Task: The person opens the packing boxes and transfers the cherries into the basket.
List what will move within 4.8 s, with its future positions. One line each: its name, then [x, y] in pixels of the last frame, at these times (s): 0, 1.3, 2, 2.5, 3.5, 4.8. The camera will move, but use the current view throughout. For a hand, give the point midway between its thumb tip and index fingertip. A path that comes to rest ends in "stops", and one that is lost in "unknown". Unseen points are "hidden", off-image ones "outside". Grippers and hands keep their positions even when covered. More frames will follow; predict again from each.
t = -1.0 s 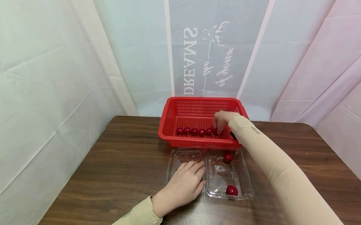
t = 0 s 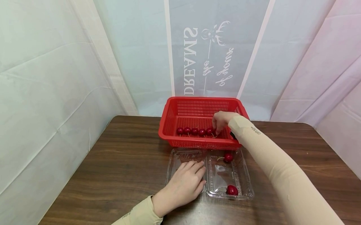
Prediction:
right hand: [219, 132] [219, 123] [221, 123] [224, 127] [229, 138] [236, 164]

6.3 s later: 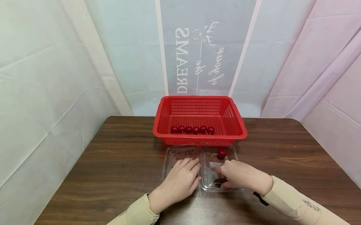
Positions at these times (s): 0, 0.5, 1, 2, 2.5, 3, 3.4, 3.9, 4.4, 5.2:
dark red cherry: [225, 182] [224, 181] [221, 176] [219, 171] [218, 168] [220, 162] [220, 156] [220, 148] [222, 141] [222, 131]
right hand: [226, 185] [226, 186] [224, 179] [221, 174] [221, 172] [224, 167] [225, 162] [223, 154] [225, 145] [225, 135]

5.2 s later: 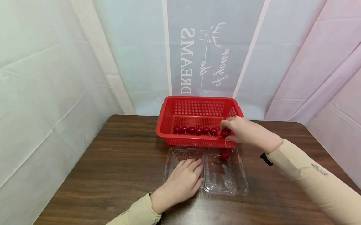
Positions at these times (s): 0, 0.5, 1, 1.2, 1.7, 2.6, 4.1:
dark red cherry: [226, 133] [224, 128] [220, 124] [219, 124] [218, 123] [215, 125] [218, 128]
right hand: [229, 136] [228, 131] [223, 128] [222, 127] [221, 126] [218, 126] [221, 127]

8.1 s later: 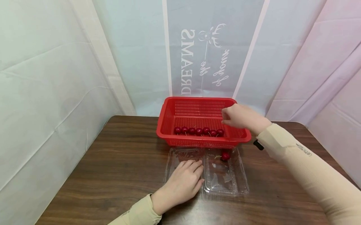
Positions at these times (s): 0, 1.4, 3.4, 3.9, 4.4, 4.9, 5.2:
right hand: [228, 124] [234, 136] [228, 158] [224, 158] stops

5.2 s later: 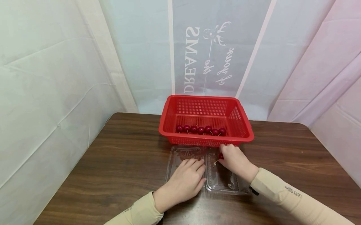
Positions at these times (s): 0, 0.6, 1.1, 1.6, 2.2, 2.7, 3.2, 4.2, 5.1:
dark red cherry: [221, 156] [221, 156] [221, 156] [222, 154] [225, 150] [227, 142] [230, 133] [227, 122] [225, 120]
right hand: [224, 157] [224, 157] [223, 158] [224, 156] [225, 153] [229, 143] [232, 135] [231, 125] [230, 118]

